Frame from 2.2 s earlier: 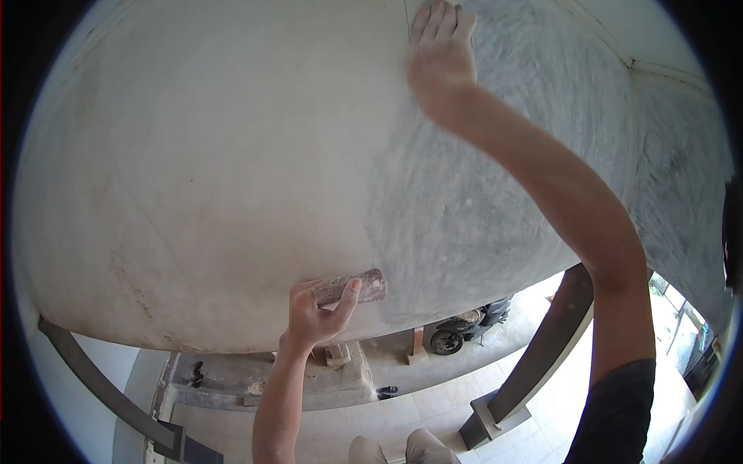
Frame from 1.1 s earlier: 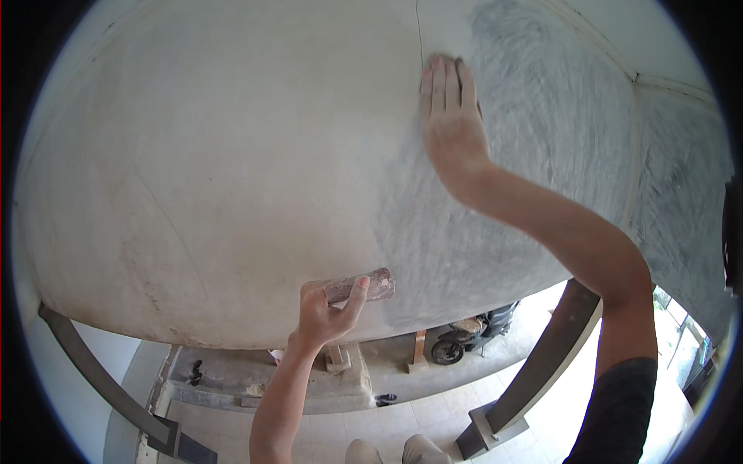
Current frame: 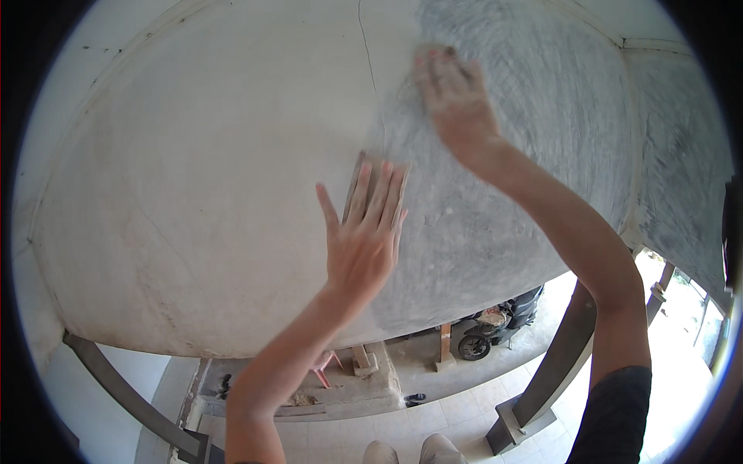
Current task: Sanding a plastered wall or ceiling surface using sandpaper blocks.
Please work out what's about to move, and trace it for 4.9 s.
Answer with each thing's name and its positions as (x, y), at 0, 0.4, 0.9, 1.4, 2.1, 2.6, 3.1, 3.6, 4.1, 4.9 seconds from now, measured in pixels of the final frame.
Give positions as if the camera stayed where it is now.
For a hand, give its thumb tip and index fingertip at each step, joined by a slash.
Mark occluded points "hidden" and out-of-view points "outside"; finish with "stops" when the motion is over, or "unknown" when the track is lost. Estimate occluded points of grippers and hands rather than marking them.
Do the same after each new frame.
curled reddish-brown sandpaper sheet: (377, 191) (406, 117) (342, 94) (280, 76) (290, 84) (297, 81) (330, 63) (327, 76) (321, 76) (310, 75)
worn folded grey sandpaper piece: (441, 70) (492, 66) (423, 82) (416, 38) (395, 106) (389, 98) (411, 105) (399, 95) (385, 60) (399, 41)
left hand: (394, 210)/(392, 171) (416, 136)/(413, 99) (350, 119)/(354, 83) (297, 96)/(292, 62) (306, 104)/(302, 72) (331, 100)/(313, 64) (373, 89)/(342, 46) (370, 101)/(337, 57) unknown
right hand: (447, 109)/(422, 62) (498, 106)/(492, 63) (423, 117)/(401, 70) (425, 99)/(392, 40) (415, 139)/(379, 90) (411, 132)/(380, 98) (436, 124)/(437, 113) (402, 126)/(399, 90) (412, 72)/(388, 51) (397, 66)/(391, 42)

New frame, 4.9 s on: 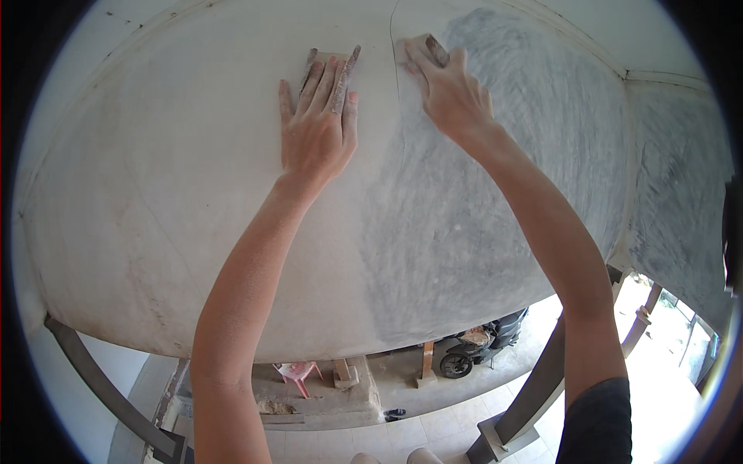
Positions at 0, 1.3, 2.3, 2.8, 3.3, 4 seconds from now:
curled reddish-brown sandpaper sheet: (330, 78) (284, 102) (281, 107) (275, 118) stops
worn folded grey sandpaper piece: (421, 55) (416, 66) (410, 55) (410, 89) (417, 117) (406, 26)
left hand: (352, 97)/(345, 62) (301, 122)/(298, 88) (302, 128)/(299, 89) (295, 140)/(292, 101) unknown
right hand: (416, 79)/(412, 54) (412, 83)/(411, 58) (404, 64)/(401, 41) (410, 105)/(399, 81) (422, 137)/(409, 109) (413, 45)/(399, 15)

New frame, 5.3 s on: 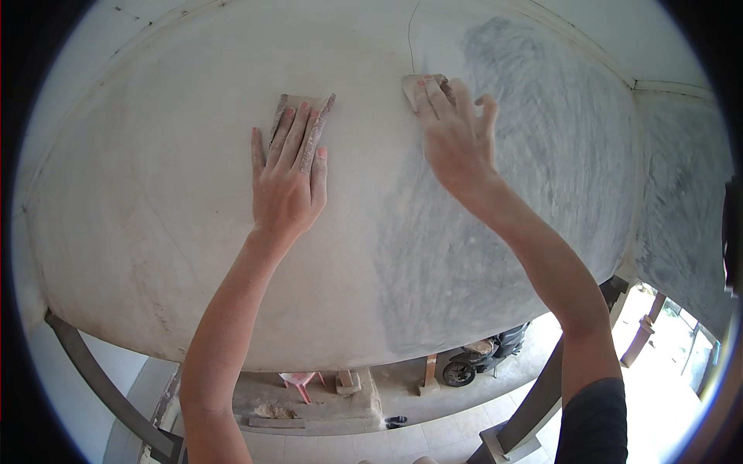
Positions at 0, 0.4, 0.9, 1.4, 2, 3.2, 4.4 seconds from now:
curled reddish-brown sandpaper sheet: (301, 128) (302, 130) (303, 132) (302, 130) (306, 133) (432, 67) (361, 72)
worn folded grey sandpaper piece: (425, 94) (421, 61) (426, 71) (436, 32) (423, 82) (532, 124) hidden
right hand: (437, 118)/(419, 90) (427, 81)/(415, 55) (430, 87)/(422, 70) (438, 54)/(431, 36) (419, 100)/(417, 76) (526, 141)/(528, 119) (485, 76)/(492, 73)

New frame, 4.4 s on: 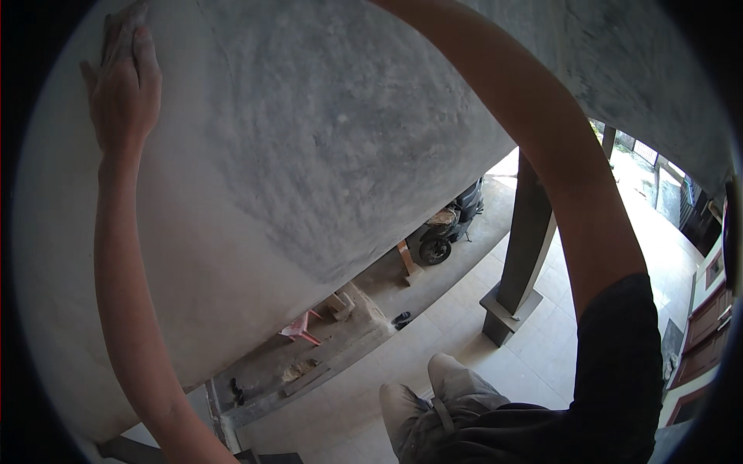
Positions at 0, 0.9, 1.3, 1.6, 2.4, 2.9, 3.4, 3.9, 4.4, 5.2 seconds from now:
curled reddish-brown sandpaper sheet: (125, 29) (126, 31) (132, 32) (135, 32) (123, 46) (125, 48) (131, 49) (129, 61) (133, 69) (131, 83)
left hand: (144, 37)/outside (149, 33)/outside (151, 39)/(144, 11) (154, 39)/(147, 13) (142, 56)/(138, 23) (145, 56)/(139, 21) (152, 55)/(145, 20) (146, 72)/(141, 35) (149, 87)/(144, 46) (146, 103)/(144, 59)
right hand: outside outside outside outside (223, 3)/(251, 2) outside outside outside outside outside

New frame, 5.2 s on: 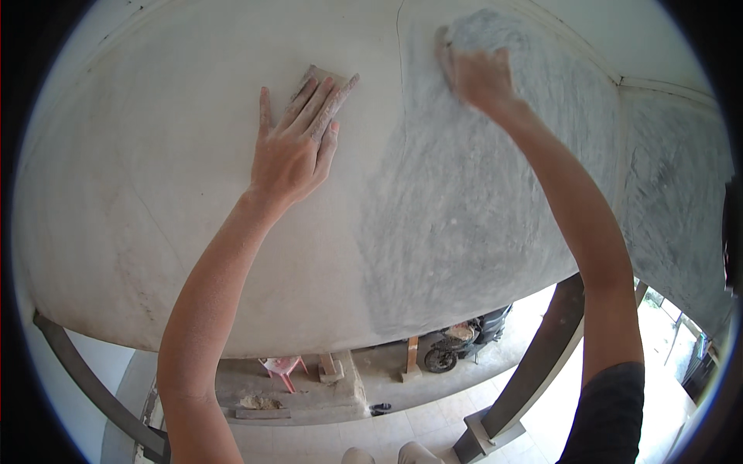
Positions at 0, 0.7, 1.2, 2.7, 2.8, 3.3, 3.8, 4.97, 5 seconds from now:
curled reddish-brown sandpaper sheet: (323, 97) (317, 102) (318, 102) (340, 114) (379, 130) (437, 96) (455, 270) (387, 451) (386, 450)
worn folded grey sandpaper piece: (446, 49) (427, 47) (443, 48) (435, 85) (482, 66) (506, 132) (506, 344) (400, 447) (399, 447)
left hand: (326, 123)/(343, 87) (325, 128)/(336, 91) (326, 130)/(337, 93) (353, 144)/(360, 105) (396, 164)/(404, 127) (445, 117)/(448, 86) (455, 290)/(475, 267) (381, 436)/(397, 444) (382, 437)/(396, 444)
right hand: (442, 61)/(456, 67) (421, 62)/(437, 70) (439, 57)/(453, 69) (432, 79)/(442, 81) (469, 65)/(480, 76) (500, 121)/(506, 134) (504, 338)/(504, 346) (408, 446)/(405, 439) (407, 448)/(404, 442)

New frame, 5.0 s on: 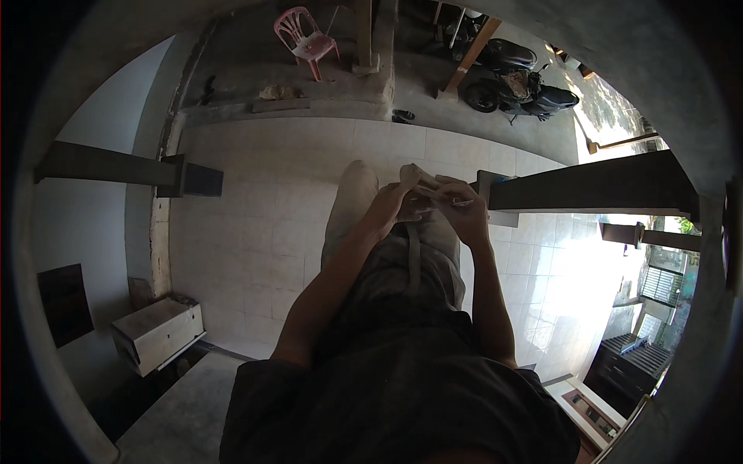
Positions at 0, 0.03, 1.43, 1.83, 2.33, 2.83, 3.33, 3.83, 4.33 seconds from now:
curled reddish-brown sandpaper sheet: (409, 191) (407, 190) (419, 183) (429, 177) (485, 178) (524, 195) (516, 213) (513, 220) (520, 226)
worn folded grey sandpaper piece: (427, 195) (426, 194) (446, 179) (454, 187) (508, 171) (540, 202) (536, 198) (542, 205) (548, 200)
left hand: (410, 169)/(423, 185) (411, 171)/(422, 185) (436, 197)/(430, 195) (432, 197)/(430, 185) (486, 197)/(483, 193) (531, 204)/(526, 185) (525, 193)/(527, 204) (521, 200)/(530, 209) (521, 209)/(529, 226)
right hand: (438, 199)/(439, 188) (435, 202)/(436, 191) (463, 188)/(461, 171) (486, 192)/(472, 179) (502, 185)/(497, 173) (515, 220)/(523, 199) (528, 228)/(530, 201) (541, 229)/(540, 203) (534, 225)/(523, 210)

